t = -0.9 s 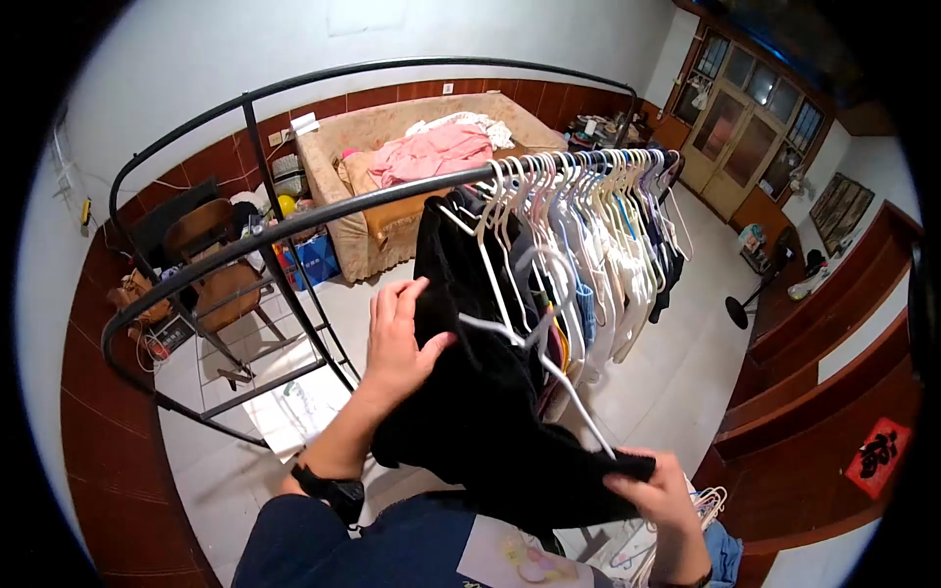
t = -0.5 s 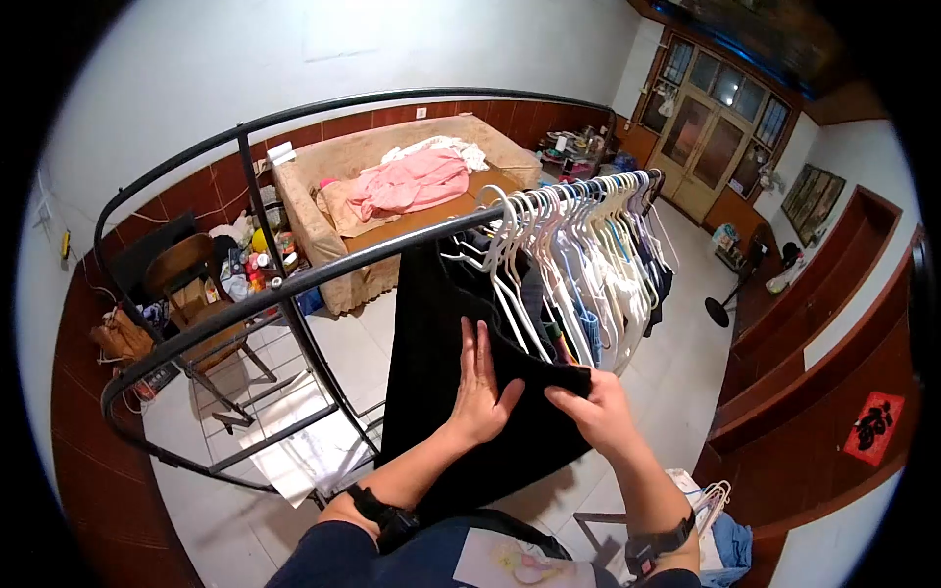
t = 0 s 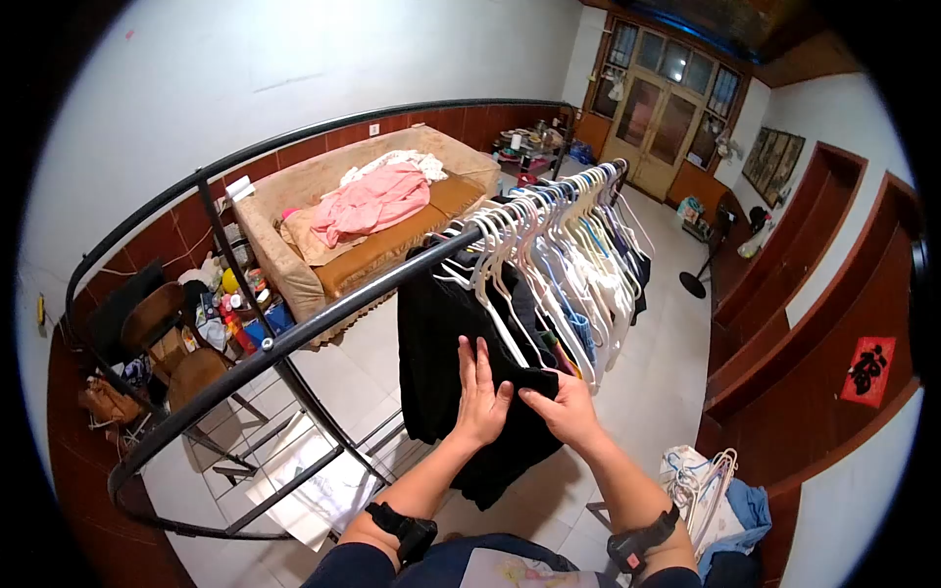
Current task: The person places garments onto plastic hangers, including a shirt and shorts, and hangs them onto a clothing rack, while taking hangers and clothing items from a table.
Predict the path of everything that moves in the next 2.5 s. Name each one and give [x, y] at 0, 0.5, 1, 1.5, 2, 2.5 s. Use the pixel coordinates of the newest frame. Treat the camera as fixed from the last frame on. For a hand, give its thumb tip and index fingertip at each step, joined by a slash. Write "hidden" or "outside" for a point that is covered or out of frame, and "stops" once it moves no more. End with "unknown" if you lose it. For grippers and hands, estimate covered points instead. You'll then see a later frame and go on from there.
black shorts: [459, 367] [455, 373] [456, 397] [456, 397] hidden hidden
white plastic hanger: [482, 291] [521, 328] [521, 328] hidden hidden hidden
dark charcoal trousers: [735, 569] [735, 569] [735, 569] [735, 569] [744, 587] [779, 568]
left hand: [510, 381]/[475, 337] [499, 455]/[489, 425] [520, 456]/[506, 455] [657, 533]/[649, 528] [684, 561]/[684, 550] [737, 564]/[739, 557]
right hand: [521, 388]/[520, 376] [567, 474]/[575, 453] [644, 533]/[647, 522] [700, 582]/[723, 581] outside [765, 558]/[765, 549]

